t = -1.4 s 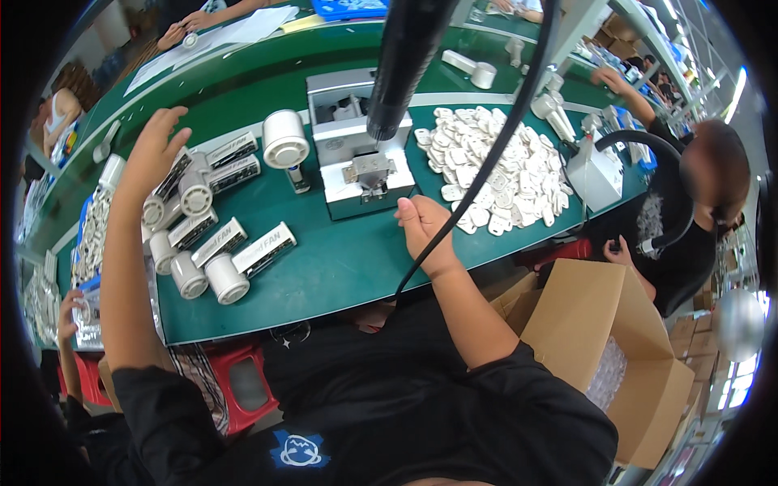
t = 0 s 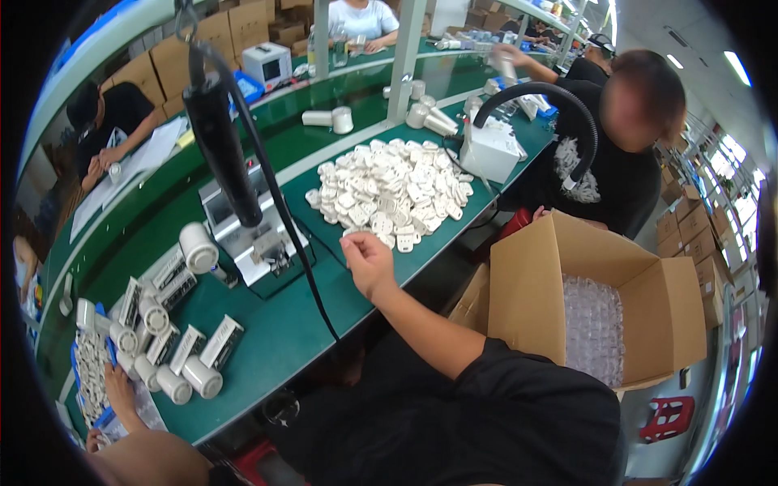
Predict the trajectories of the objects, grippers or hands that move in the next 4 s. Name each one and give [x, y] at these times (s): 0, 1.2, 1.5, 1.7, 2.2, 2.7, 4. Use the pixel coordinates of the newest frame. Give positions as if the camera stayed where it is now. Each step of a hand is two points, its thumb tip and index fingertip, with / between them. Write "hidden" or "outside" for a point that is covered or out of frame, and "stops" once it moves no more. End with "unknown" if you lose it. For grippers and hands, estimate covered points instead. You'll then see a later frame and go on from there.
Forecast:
white handheld fan: [331, 119] [331, 119] [331, 119] [331, 119] [343, 163] [359, 211] [263, 305]
left hand: [125, 359]/[118, 348] [127, 399]/[128, 399] [122, 377]/[123, 376] [119, 388]/[120, 386] [96, 397]/[92, 383] [301, 332]/[274, 305] [283, 309]/[244, 279]
right hand: [345, 238]/[344, 238] [344, 252]/[343, 252] [366, 219]/[364, 219] [339, 125]/[338, 128] [316, 140]/[322, 120] [387, 198]/[354, 181] [304, 218]/[288, 206]

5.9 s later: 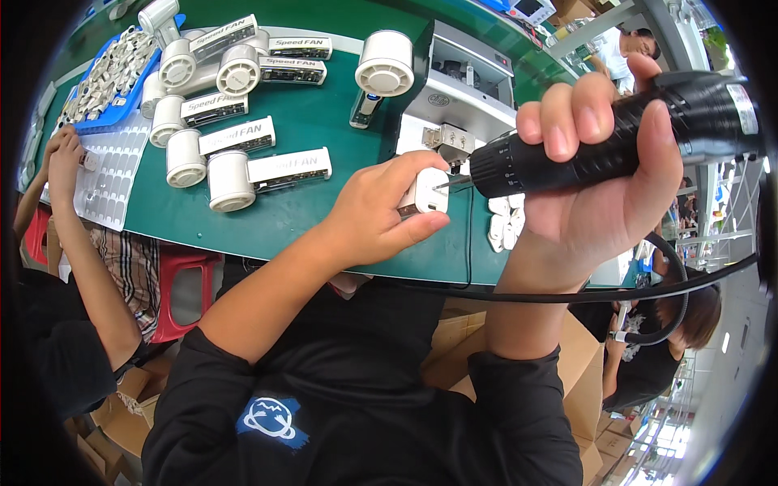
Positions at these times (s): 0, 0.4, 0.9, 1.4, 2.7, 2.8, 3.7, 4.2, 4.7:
white handheld fan: [416, 198] [412, 198] [405, 197] [398, 196] [411, 201] [413, 203] [399, 191] [283, 121] [281, 129]
white plastic end cap: [433, 191] [428, 192] [421, 191] [413, 190] [430, 196] [433, 198] [415, 186] [245, 32] [245, 36]
black electric screwdriver: [614, 136] [600, 135] [612, 138] [622, 140] [607, 134] [611, 136] [642, 163] [592, 83] [592, 83]

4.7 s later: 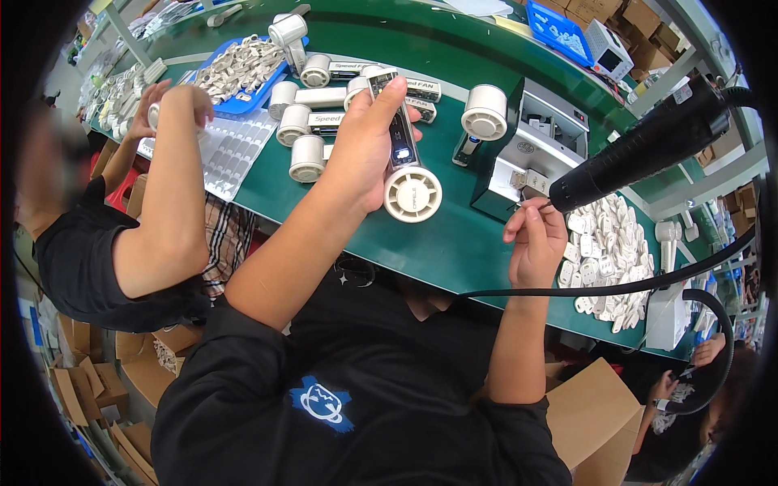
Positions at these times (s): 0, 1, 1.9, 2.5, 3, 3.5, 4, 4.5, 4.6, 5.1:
white handheld fan: [402, 152] [447, 171] [357, 70] [353, 65] [337, 72] stops
white plastic end cap: [382, 73] [443, 111] [351, 1] [365, 57] hidden hidden hidden hidden hidden hidden
white handheld fan: hidden hidden hidden hidden [603, 139] [603, 139] [603, 139] [603, 139] [602, 136] [641, 238]
left hand: [399, 80]/[403, 95] [468, 128]/[452, 119] [379, 22]/[369, 21] [367, 78]/[358, 56] [361, 68]/[354, 57] [399, 23]/[403, 26] [468, 257]/[451, 261] [481, 258]/[462, 262] [482, 258]/[464, 262] [477, 256]/[489, 243]
right hand: [529, 209]/[526, 205] [414, 274]/[427, 243] [429, 230]/[439, 218] [430, 216]/[432, 210] [449, 210]/[457, 203] [495, 204]/[501, 198] [649, 180]/[652, 173] [605, 150]/[615, 132] [609, 153]/[616, 136] [639, 249]/[645, 213]

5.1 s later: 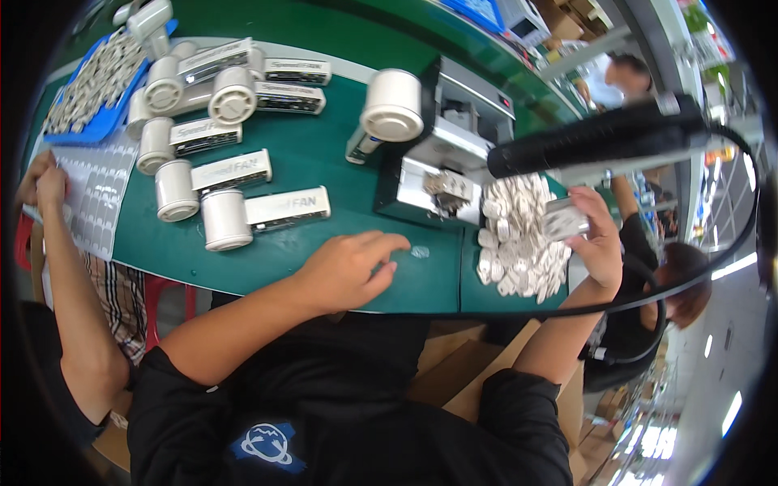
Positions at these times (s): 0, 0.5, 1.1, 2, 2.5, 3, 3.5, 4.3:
black electric screwdriver: [596, 137] [596, 137] [596, 137] [596, 137] [596, 137] [578, 161] [548, 179] [567, 273]
white handheld fan: [564, 221] [361, 291] [343, 245] [379, 257] [401, 263] [376, 250] [391, 257] [421, 265]
white plastic end cap: hidden hidden [491, 207] [478, 236] [425, 270] [391, 252] [409, 259] [441, 266]
left hand: [391, 269]/[402, 252] [384, 320]/[410, 278] [380, 278]/[382, 218] [420, 301]/[418, 232] [433, 309]/[434, 224] [401, 284]/[403, 213] [420, 295]/[421, 228] [450, 298]/[450, 239]
right hand: [566, 238]/[572, 202] [418, 310]/[409, 261] [490, 217]/[496, 200] [488, 240]/[488, 214] [425, 271]/[433, 245] [570, 158]/[588, 105] [506, 173]/[529, 138] [638, 297]/[635, 198]

